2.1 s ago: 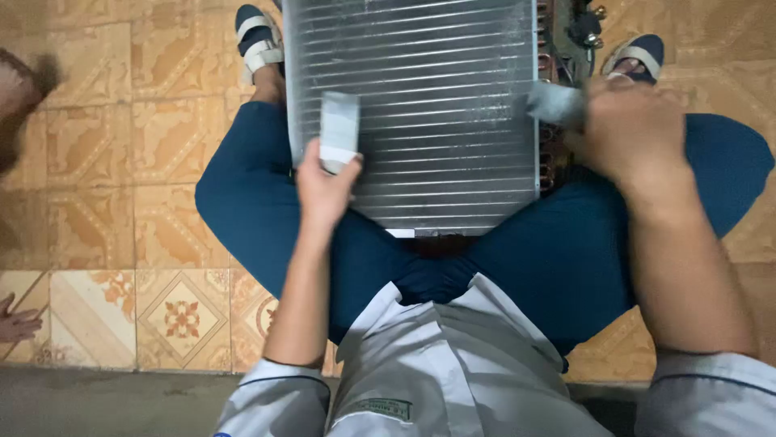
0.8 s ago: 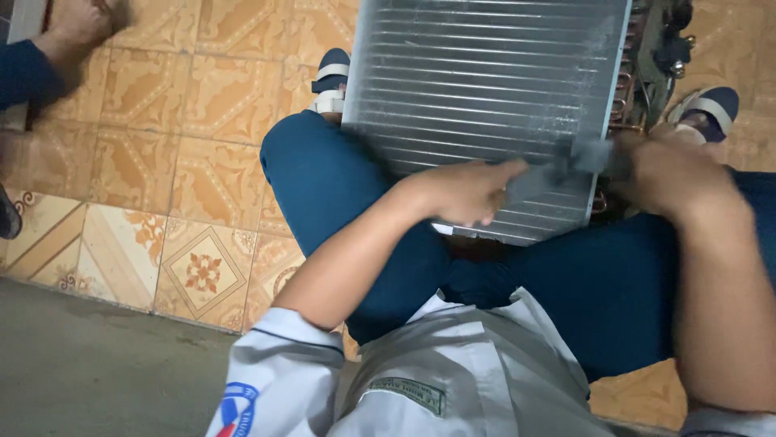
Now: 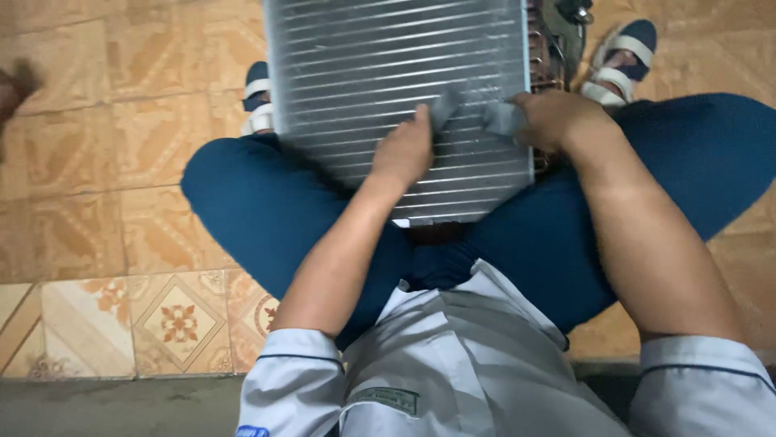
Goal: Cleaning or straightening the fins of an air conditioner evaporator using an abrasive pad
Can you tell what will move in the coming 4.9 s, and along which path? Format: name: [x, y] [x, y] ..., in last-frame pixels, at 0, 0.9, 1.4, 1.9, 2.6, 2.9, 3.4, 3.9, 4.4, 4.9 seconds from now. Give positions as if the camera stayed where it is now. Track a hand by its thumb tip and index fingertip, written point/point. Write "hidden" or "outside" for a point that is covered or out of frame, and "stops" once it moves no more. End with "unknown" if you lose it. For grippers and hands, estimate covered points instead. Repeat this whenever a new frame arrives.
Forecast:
gray metal strip with white band: [441, 113] [456, 104] [463, 108] [464, 106] [466, 120] [459, 109] [437, 114] [449, 156] [434, 143] [440, 133]
worn gray metal strip: [504, 119] [504, 92] [503, 90] [502, 92] [505, 101] [504, 102] [511, 107] [494, 144] [519, 129] [507, 118]
left hand: [418, 143]/[420, 115] [446, 133]/[432, 105] [442, 127]/[438, 103] [442, 130]/[440, 98] [446, 142]/[447, 112] [441, 136]/[435, 113] [422, 143]/[419, 112] [434, 192]/[426, 153] [397, 172]/[413, 139] [415, 148]/[421, 132]
right hand: [523, 134]/[519, 103] [530, 107]/[535, 99] [534, 102]/[540, 86] [531, 102]/[538, 91] [515, 124]/[535, 115] [516, 123]/[535, 116] [529, 119]/[544, 120] [528, 144]/[525, 124] [558, 127]/[552, 123] [527, 131]/[543, 113]

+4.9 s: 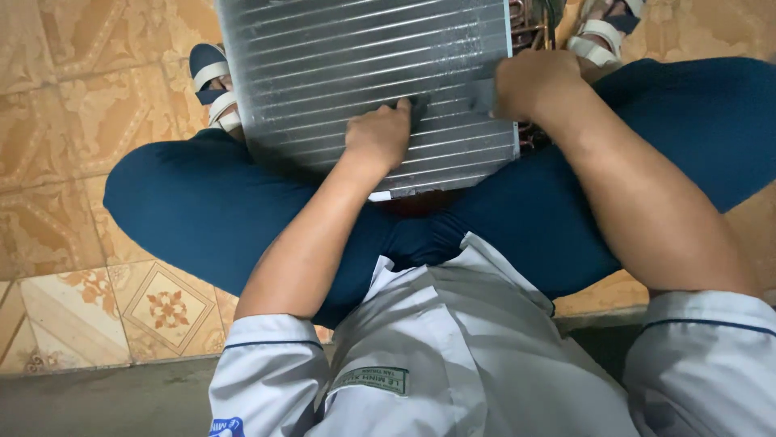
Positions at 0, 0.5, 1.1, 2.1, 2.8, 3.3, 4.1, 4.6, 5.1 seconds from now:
gray metal strip with white band: [416, 113] [420, 98] [419, 79] [422, 72] [438, 70] [441, 67] [438, 73] [416, 73] [420, 76]
worn gray metal strip: [484, 95] [494, 78] [481, 62] [486, 50] [481, 52] [478, 54] [462, 46] [474, 66] [475, 61]
left hand: [391, 131]/[396, 113] [398, 123]/[398, 105] [395, 105]/[405, 69] [401, 91]/[391, 78] [408, 87]/[413, 59] [407, 76]/[417, 51] [413, 83]/[417, 57] [399, 90]/[389, 62] [386, 93]/[398, 61]
right hand: [504, 107]/[520, 87] [525, 85]/[532, 76] [510, 83]/[517, 56] [529, 65]/[528, 53] [520, 60]/[520, 53] [508, 52]/[512, 49] [482, 72]/[494, 45] [510, 77]/[502, 59] [522, 71]/[511, 50]

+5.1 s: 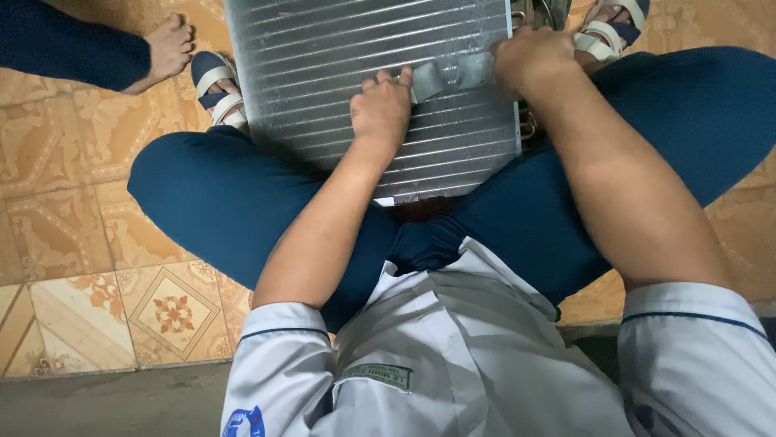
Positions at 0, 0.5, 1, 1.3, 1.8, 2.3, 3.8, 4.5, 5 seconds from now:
gray metal strip with white band: [424, 83] [428, 80] [433, 78] [431, 65] [422, 67] [430, 66] [434, 81] [431, 84] [427, 82]
worn gray metal strip: [478, 69] [476, 70] [476, 71] [476, 58] [474, 48] [477, 49] hidden [502, 56] [497, 70]
left hand: [391, 98]/[403, 68] [394, 92]/[409, 60] [398, 90]/[410, 60] [396, 78]/[405, 46] [395, 84]/[397, 53] [408, 82]/[404, 50] [414, 102]/[413, 72] [397, 100]/[404, 76] [402, 102]/[402, 81]
right hand: [524, 79]/[513, 58] [513, 72]/[505, 56] [517, 79]/[506, 59] [515, 65]/[511, 48] [513, 55]/[508, 40] [512, 51]/[514, 51] outside [547, 72]/[530, 39] [547, 78]/[529, 69]

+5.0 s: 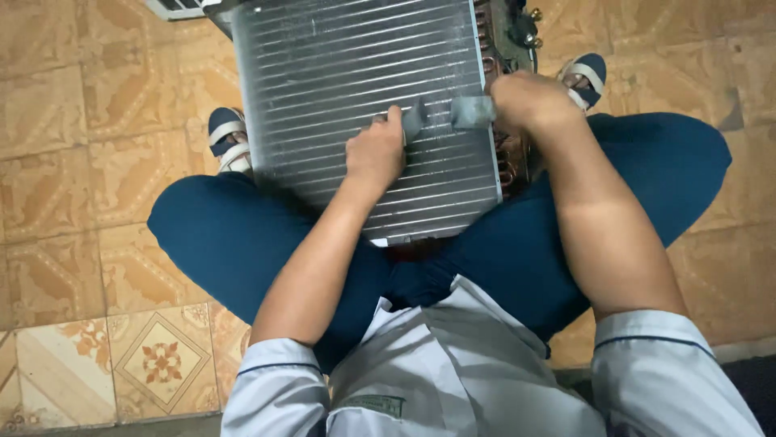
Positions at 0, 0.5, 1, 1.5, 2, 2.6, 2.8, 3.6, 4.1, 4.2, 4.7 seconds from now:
gray metal strip with white band: [412, 121] [405, 114] [414, 126] [414, 113] [405, 112] [425, 111] [439, 116] stops
worn gray metal strip: [474, 112] [479, 103] [464, 109] [468, 101] [468, 102] [467, 95] [469, 90] [468, 93] [465, 95] [463, 95] [459, 94]
left hand: [389, 139]/[389, 121] [388, 149]/[397, 106] [396, 158]/[403, 119] [391, 140]/[402, 112] [389, 142]/[392, 111] [408, 145]/[414, 109] [424, 139]/[431, 104] [424, 133]/[428, 110] [422, 133]/[433, 113] stops
right hand: [518, 118]/[502, 111] [510, 120]/[509, 103] [492, 124]/[499, 114] [477, 116]/[499, 104] [479, 115]/[503, 114] [499, 101]/[502, 96] [503, 106]/[500, 94] [502, 112]/[502, 101] [483, 112]/[496, 96] [487, 111]/[498, 99] [501, 113]/[488, 96]

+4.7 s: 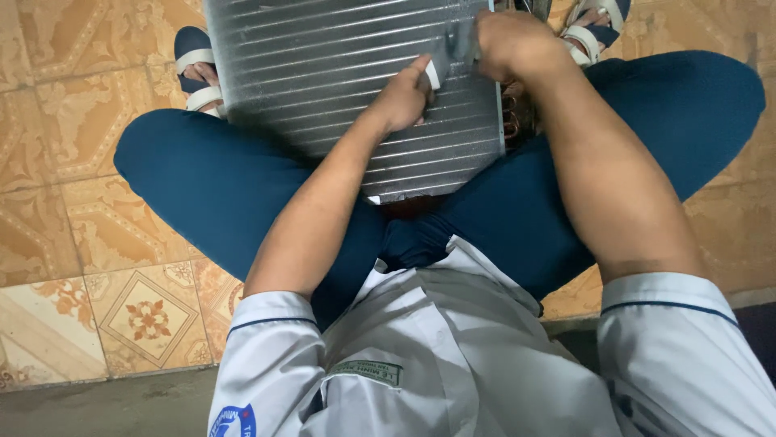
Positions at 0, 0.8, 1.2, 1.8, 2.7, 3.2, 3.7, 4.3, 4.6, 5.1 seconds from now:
gray metal strip with white band: [436, 67] [421, 55] [427, 63] [427, 66] [427, 65] [428, 68] [427, 66] [433, 74] [430, 69] [425, 63]
left hand: [423, 85]/[438, 56] [406, 79]/[421, 51] [411, 81]/[422, 59] [412, 81]/[425, 61] [412, 80]/[422, 56] [410, 82]/[423, 64] [412, 83]/[423, 60] [417, 88]/[435, 58] [414, 82]/[432, 56] [408, 86]/[423, 60]
right hand: [510, 63]/[497, 44] [512, 62]/[505, 51] [502, 70]/[504, 51] [498, 74]/[501, 49] [491, 71]/[500, 43] [487, 79]/[498, 50] [485, 73]/[496, 50] [497, 62]/[486, 51] [497, 67]/[483, 40] [500, 61]/[495, 53]

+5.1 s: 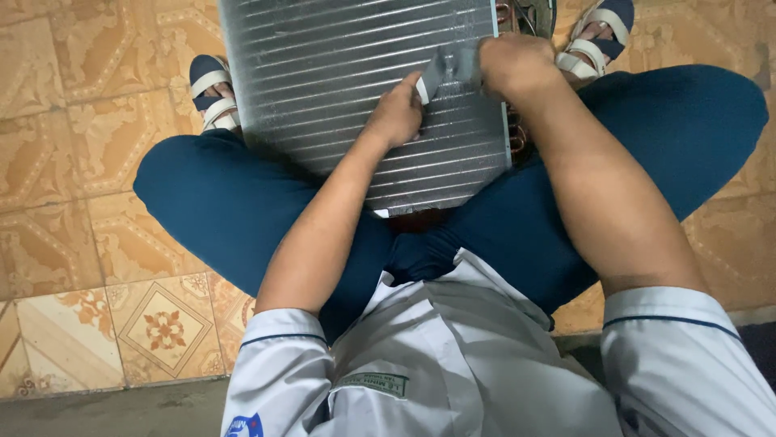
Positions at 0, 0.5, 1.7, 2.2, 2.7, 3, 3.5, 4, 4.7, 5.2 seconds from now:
left hand: [413, 101]/[427, 76] [416, 107]/[429, 76] [407, 104]/[420, 74] [404, 103]/[420, 76] [403, 109]/[423, 87] [406, 108]/[422, 90] [407, 104]/[420, 94] [410, 105]/[421, 84] stops
right hand: [504, 75]/[499, 68] [495, 79]/[496, 65] [488, 88]/[496, 65] [483, 88]/[495, 61] [492, 72]/[490, 65] [487, 81]/[488, 67] [485, 87]/[489, 67] [487, 98]/[487, 69] [506, 84]/[497, 75] [505, 79]/[497, 69]

